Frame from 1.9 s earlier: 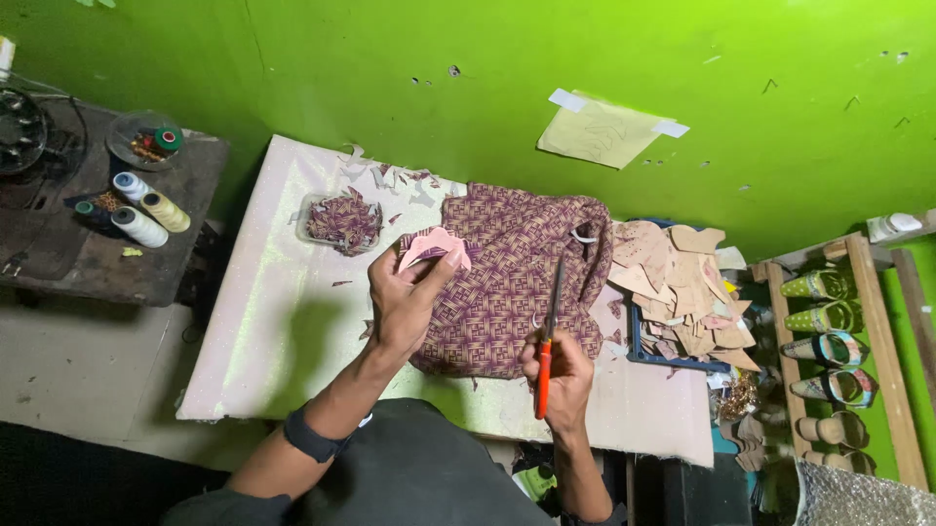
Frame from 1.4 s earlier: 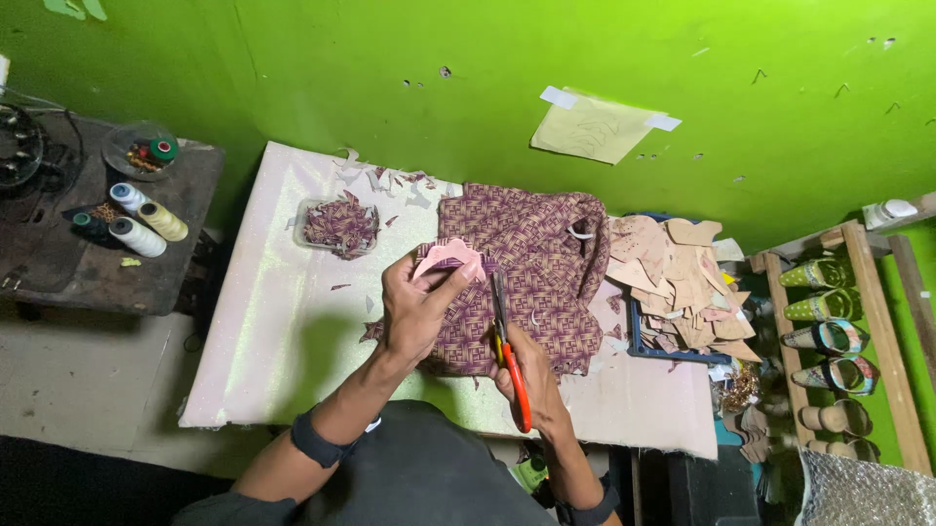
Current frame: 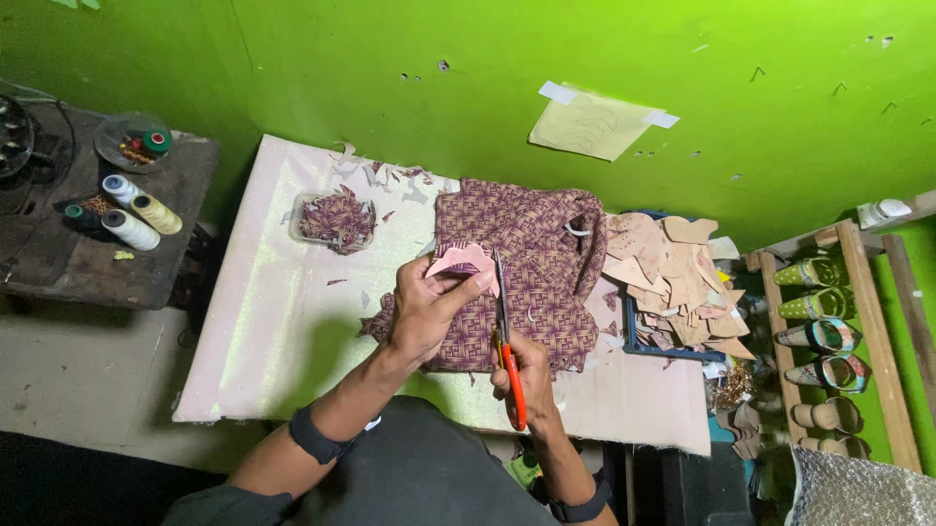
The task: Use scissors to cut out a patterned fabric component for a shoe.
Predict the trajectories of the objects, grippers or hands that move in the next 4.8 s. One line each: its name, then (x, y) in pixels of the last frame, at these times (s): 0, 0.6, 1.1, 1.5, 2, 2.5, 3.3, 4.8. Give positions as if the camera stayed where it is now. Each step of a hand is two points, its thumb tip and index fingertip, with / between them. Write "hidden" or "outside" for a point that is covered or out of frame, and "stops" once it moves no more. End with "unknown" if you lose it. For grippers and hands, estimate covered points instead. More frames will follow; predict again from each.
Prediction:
orange and yellow handled scissors: (506, 343) (550, 299) (538, 306) (508, 320) (513, 320) (504, 342) (500, 348) (507, 345)
pink pattern template: (467, 260) (488, 292) (484, 296) (458, 272) (448, 264) (457, 269) (467, 279) (476, 283)
small purple patterned fabric piece: (453, 248) (480, 276) (482, 286) (448, 256) (436, 249) (443, 255) (457, 263) (468, 268)
left hand: (484, 281)/(481, 262) (492, 315)/(495, 298) (501, 306)/(500, 294) (464, 278)/(467, 266) (455, 272)/(455, 259) (462, 276)/(461, 265) (474, 285)/(474, 271) (485, 294)/(485, 281)
right hand: (496, 375)/(496, 364) (503, 314)/(517, 300) (501, 313)/(516, 297) (492, 340)/(506, 326) (505, 343)/(512, 330) (496, 381)/(492, 352) (513, 384)/(482, 364) (507, 383)/(492, 359)

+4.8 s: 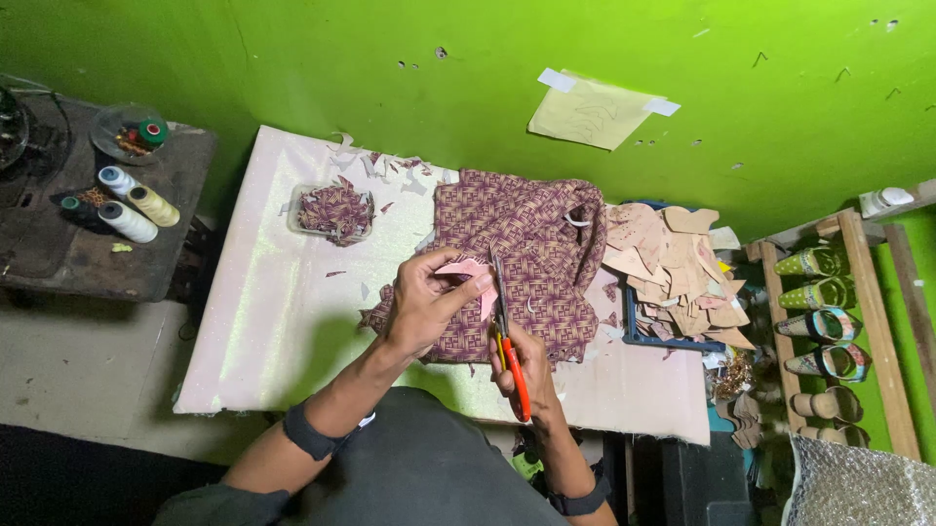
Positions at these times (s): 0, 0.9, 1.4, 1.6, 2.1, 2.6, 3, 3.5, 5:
orange and yellow handled scissors: (506, 336) (551, 290) (526, 305) (520, 331) (504, 342) (502, 342) (503, 347) (507, 350) (514, 339)
pink pattern template: (474, 273) (480, 300) (470, 296) (464, 286) (471, 293) (472, 293) (471, 297) (472, 306) (484, 304)
small purple patterned fabric piece: (467, 259) (474, 284) (462, 273) (454, 264) (461, 271) (462, 272) (461, 273) (465, 283) (475, 282)
left hand: (484, 285)/(483, 272) (486, 310)/(486, 298) (474, 289)/(472, 284) (464, 281)/(462, 266) (471, 289)/(467, 268) (474, 290)/(465, 271) (473, 293)/(468, 274) (475, 305)/(473, 287) (486, 303)/(484, 284)
right hand: (505, 374)/(491, 350) (500, 307)/(519, 300) (503, 319)/(509, 315) (512, 348)/(503, 341) (515, 366)/(486, 360) (516, 368)/(485, 360) (515, 374)/(499, 371) (515, 380)/(498, 366) (503, 370)/(501, 365)

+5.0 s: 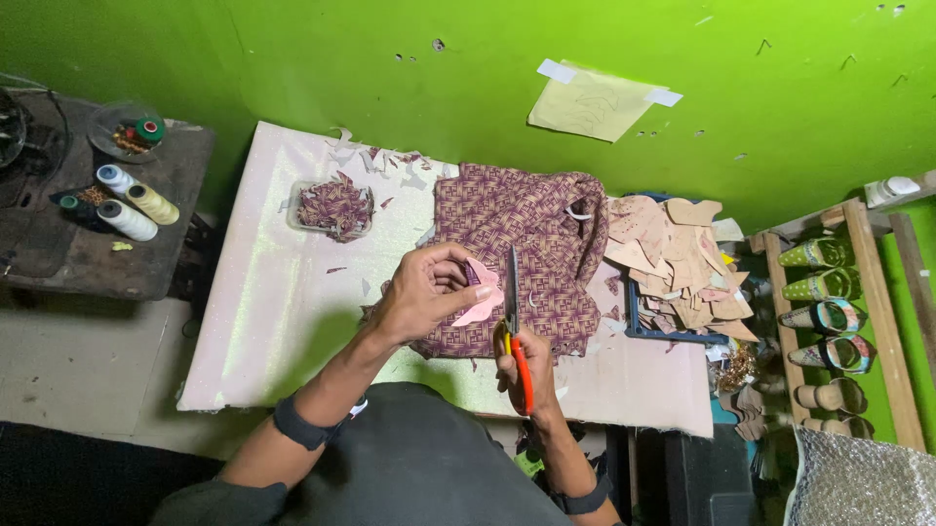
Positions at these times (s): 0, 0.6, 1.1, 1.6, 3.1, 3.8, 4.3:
orange and yellow handled scissors: (513, 332) (550, 296) (527, 310) (498, 326) (503, 334) (542, 300) (547, 290)
pink pattern template: (483, 297) (480, 311) (472, 291) (472, 286) (464, 296) (475, 304) (482, 303)
small purple patterned fabric piece: (472, 275) (482, 289) (470, 266) (467, 260) (469, 265) (482, 279) (487, 292)
left hand: (484, 296)/(482, 276) (486, 307)/(485, 292) (475, 276)/(473, 270) (475, 272)/(474, 264) (475, 278)/(467, 273) (484, 291)/(481, 285) (488, 277)/(490, 280)
right hand: (503, 363)/(502, 358) (498, 303)/(508, 299) (497, 324)/(511, 324) (497, 360)/(483, 345) (501, 378)/(505, 358) (495, 317)/(508, 307) (498, 302)/(513, 296)

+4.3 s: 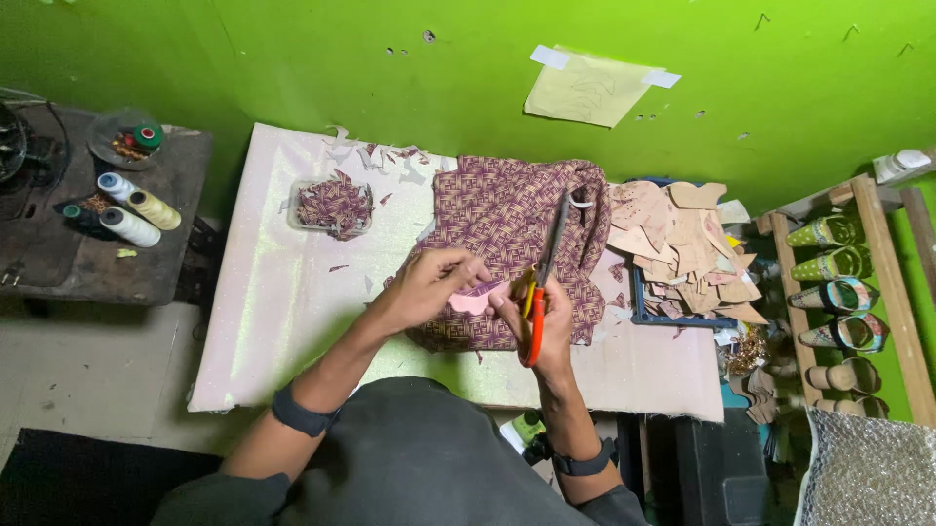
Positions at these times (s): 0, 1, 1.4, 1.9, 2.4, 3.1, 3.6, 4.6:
orange and yellow handled scissors: (540, 285) (559, 280) (559, 281) (518, 326) (507, 334) stops
pink pattern template: (475, 301) (488, 278) (485, 272) (461, 246) (468, 261) (470, 262) (468, 265) (481, 281)
small purple patterned fabric piece: (480, 289) (500, 272) (498, 270) (476, 252) (479, 264) (481, 266) (481, 269) (491, 275)
left hand: (480, 274)/(483, 277) (485, 286)/(479, 256) (489, 284)/(482, 257) (461, 261)/(449, 238) (464, 276)/(461, 247) (466, 278)/(460, 252) (466, 278)/(455, 255) (478, 290)/(468, 272)
right hand: (491, 299)/(506, 292) (509, 286)/(529, 281) (504, 287)/(527, 282) (502, 337)/(511, 339) (504, 360)/(507, 357) (512, 368)/(512, 360) (504, 362)/(519, 364) (495, 359)/(515, 358)

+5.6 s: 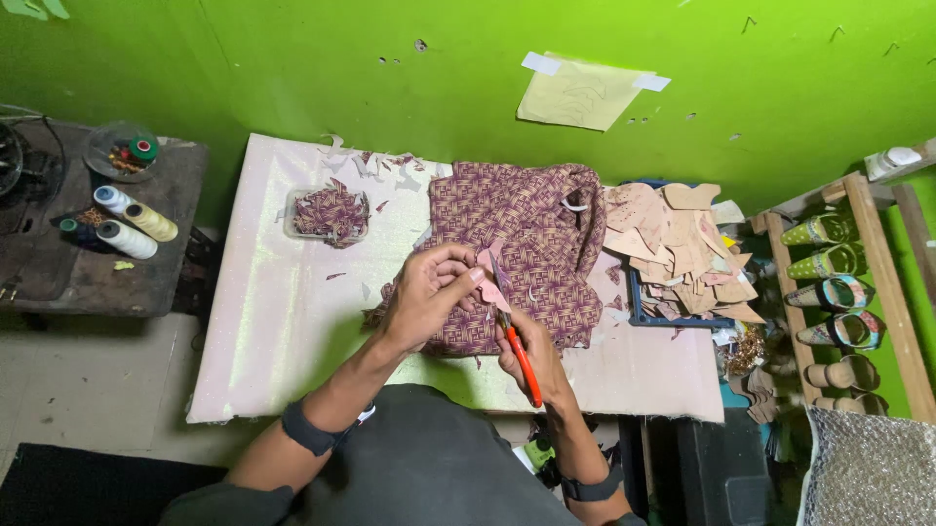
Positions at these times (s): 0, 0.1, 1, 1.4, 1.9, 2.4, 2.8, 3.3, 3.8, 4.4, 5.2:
orange and yellow handled scissors: (507, 324) (507, 322) (504, 316) (501, 314) (502, 316) (505, 316) (507, 318) (505, 321) (499, 335) (541, 345) (424, 288)
pink pattern template: (490, 279) (490, 277) (486, 278) (478, 277) (482, 273) (486, 272) (487, 274) (485, 280) (469, 299) (484, 349) (383, 320)
small purple patterned fabric piece: (500, 272) (500, 268) (498, 262) (491, 258) (496, 262) (498, 265) (499, 268) (499, 277) (480, 292) (453, 340) (319, 291)
left hand: (481, 276)/(484, 267) (480, 273)/(483, 266) (479, 261)/(480, 258) (476, 256)/(474, 249) (474, 251)/(476, 247) (479, 250)/(480, 247) (478, 250)/(481, 246) (477, 257)/(480, 255) (458, 286)/(459, 282) (463, 352)/(452, 342) (324, 297)/(322, 292)
right hand: (494, 354)/(498, 334) (492, 346)/(494, 324) (491, 347)/(502, 334) (487, 344)/(501, 333) (482, 329)/(493, 327) (496, 347)/(490, 333) (499, 349)/(496, 339) (499, 349)/(492, 341) (490, 368)/(477, 358) (494, 359)/(515, 353) (393, 319)/(410, 310)

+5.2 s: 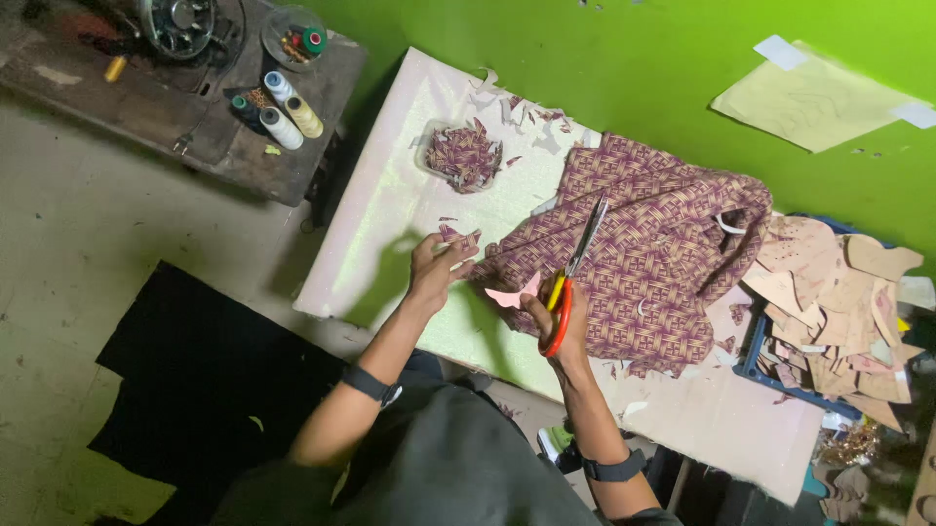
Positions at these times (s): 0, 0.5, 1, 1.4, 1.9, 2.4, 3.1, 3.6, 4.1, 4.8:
orange and yellow handled scissors: (567, 278) (542, 252) (560, 262) (631, 314) (723, 386) (740, 381) (835, 331) outside outside outside
pink pattern template: (513, 294) (487, 259) (505, 267) (567, 315) (683, 392) (712, 390) (771, 338) (913, 388) outside hidden
large purple patterned fabric: (636, 251) (636, 251) (636, 251) (636, 251) (626, 271) (662, 269) (681, 250) (696, 260) (795, 263) (712, 257)
left hand: (457, 243)/(456, 237) (473, 175)/(453, 161) (499, 261)/(506, 258) (550, 299)/(555, 295) (583, 360)/(588, 316) (663, 306)/(654, 306) (653, 264)/(673, 245) (636, 272)/(659, 314) (776, 187)/(779, 141) (670, 295)/(666, 296)
right hand: (524, 297)/(544, 294) (505, 266)/(523, 261) (530, 268)/(545, 270) (584, 318)/(602, 320) (697, 394)/(708, 387) (715, 397)/(727, 388) (770, 346)/(800, 343) (906, 385)/outside outside (931, 370)/outside

